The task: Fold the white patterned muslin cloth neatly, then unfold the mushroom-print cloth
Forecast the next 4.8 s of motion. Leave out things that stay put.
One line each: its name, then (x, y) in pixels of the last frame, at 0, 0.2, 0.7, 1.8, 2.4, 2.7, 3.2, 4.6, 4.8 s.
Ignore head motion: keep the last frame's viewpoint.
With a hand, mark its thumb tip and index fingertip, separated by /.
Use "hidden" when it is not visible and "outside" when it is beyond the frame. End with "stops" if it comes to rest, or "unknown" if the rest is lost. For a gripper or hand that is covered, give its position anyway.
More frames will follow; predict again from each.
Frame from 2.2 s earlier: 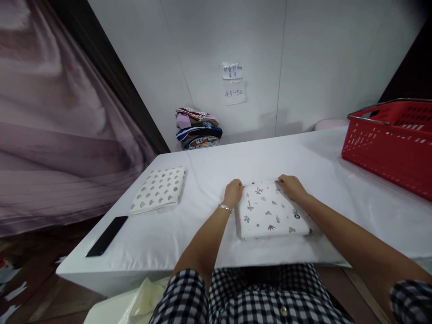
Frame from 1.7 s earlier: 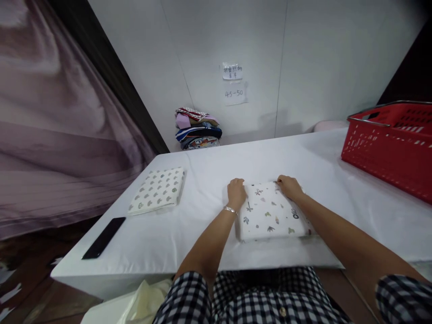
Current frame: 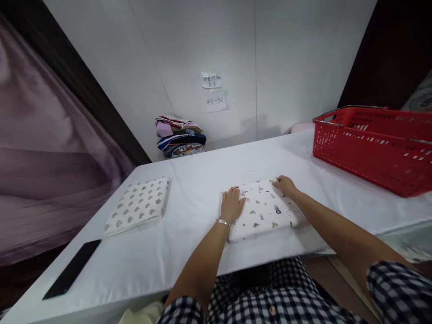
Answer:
white patterned muslin cloth: (262, 209) (263, 208) (258, 211) (247, 200) (245, 200) (247, 199) (244, 200) (257, 200) (258, 196)
left hand: (244, 199)/(241, 190) (244, 199)/(240, 190) (244, 199)/(240, 190) (219, 193)/(209, 191) (222, 215)/(216, 210) (221, 214)/(216, 209) (237, 214)/(231, 204) (239, 218)/(235, 212) (225, 211)/(224, 203)
right hand: (274, 182)/(277, 182) (276, 180)/(278, 181) (262, 193)/(261, 183) (270, 190)/(270, 182) (264, 216)/(260, 204) (274, 213)/(270, 201) (263, 201)/(262, 195) (270, 176)/(268, 170) (258, 204)/(253, 198)

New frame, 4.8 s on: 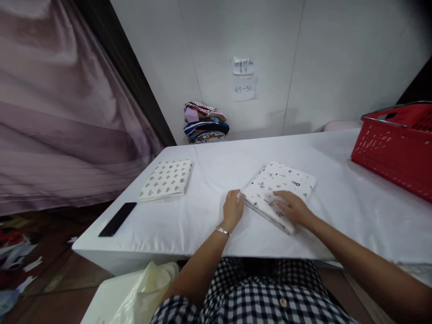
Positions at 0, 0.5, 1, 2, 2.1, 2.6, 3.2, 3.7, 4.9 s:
left hand: (242, 199)/(242, 191) (240, 200)/(247, 195) (258, 217)/(261, 210) (258, 206)/(258, 206) (257, 206)/(259, 206) (257, 206)/(259, 206) (257, 192)/(256, 196) (256, 190)/(254, 192) (254, 187)/(252, 189)
right hand: (277, 199)/(272, 192) (282, 223)/(271, 215) (312, 213)/(297, 204) (261, 201)/(263, 204) (261, 201)/(263, 204) (261, 200)/(262, 205) (263, 205)/(258, 204) (262, 203)/(257, 201) (279, 183)/(277, 177)

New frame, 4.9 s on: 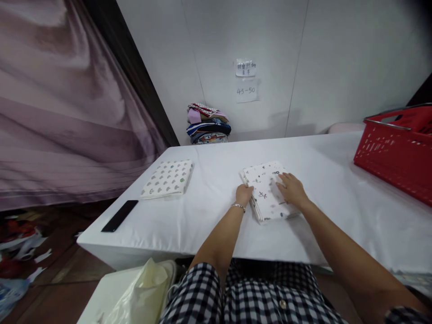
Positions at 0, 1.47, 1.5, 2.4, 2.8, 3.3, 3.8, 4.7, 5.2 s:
left hand: (253, 188)/(251, 191) (249, 176)/(247, 178) (249, 176)/(247, 178) (248, 177)/(246, 178) (243, 179)/(242, 178) (244, 177)/(240, 174) (245, 175)/(238, 170) (251, 187)/(245, 182) (254, 200)/(248, 191)

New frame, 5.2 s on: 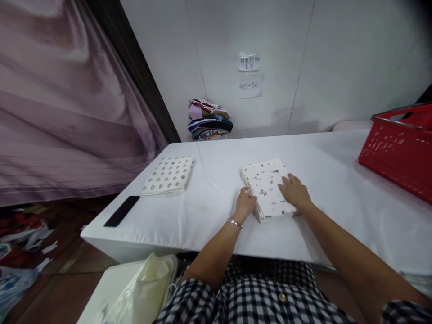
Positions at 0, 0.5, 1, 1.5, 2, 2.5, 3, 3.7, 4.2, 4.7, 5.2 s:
left hand: (255, 197)/(249, 188) (258, 195)/(249, 189) (255, 196)/(249, 189) (255, 200)/(251, 199) (259, 219)/(260, 220) (260, 219)/(264, 222) (262, 223)/(261, 224) (263, 218)/(263, 224) (263, 218)/(263, 223) (259, 215)/(260, 218) (251, 183)/(246, 184)
right hand: (281, 184)/(282, 178) (281, 185)/(282, 178) (279, 189)/(279, 184) (270, 204)/(267, 197) (270, 220)/(263, 215) (271, 217)/(263, 216) (271, 221)/(259, 214) (267, 217)/(259, 214) (268, 203)/(262, 195) (261, 209)/(253, 203) (257, 218)/(249, 210)

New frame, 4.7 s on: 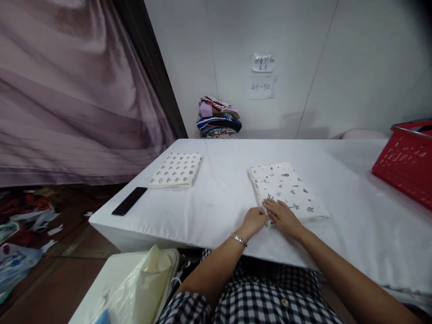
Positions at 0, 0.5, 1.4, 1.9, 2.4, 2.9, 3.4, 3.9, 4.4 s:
white patterned muslin cloth: (283, 191) (285, 191) (284, 191) (280, 194) (280, 195) (281, 195) (280, 199) stops
left hand: (266, 217)/(267, 220) (260, 185)/(254, 185) (245, 182)/(244, 179) (242, 192)/(239, 188) (241, 188)/(240, 191) (241, 189)/(240, 189) (241, 200)/(240, 197) (259, 210)/(264, 207) (261, 212)/(267, 207)
right hand: (269, 211)/(261, 205) (264, 220)/(256, 211) (282, 232)/(269, 227) (296, 240)/(289, 222) (294, 238)/(284, 226) (294, 236)/(285, 224) (310, 236)/(298, 228) (285, 221)/(279, 216) (288, 225)/(279, 219)

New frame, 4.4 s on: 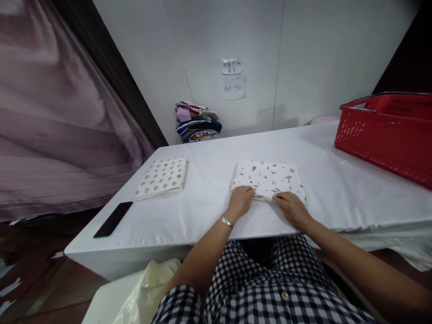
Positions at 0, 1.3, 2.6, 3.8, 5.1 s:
left hand: (254, 197)/(258, 191) (242, 194)/(240, 190) (236, 176)/(235, 179) (234, 165)/(234, 169) (242, 189)/(238, 196)
right hand: (278, 202)/(270, 199) (299, 183)/(297, 176) unknown

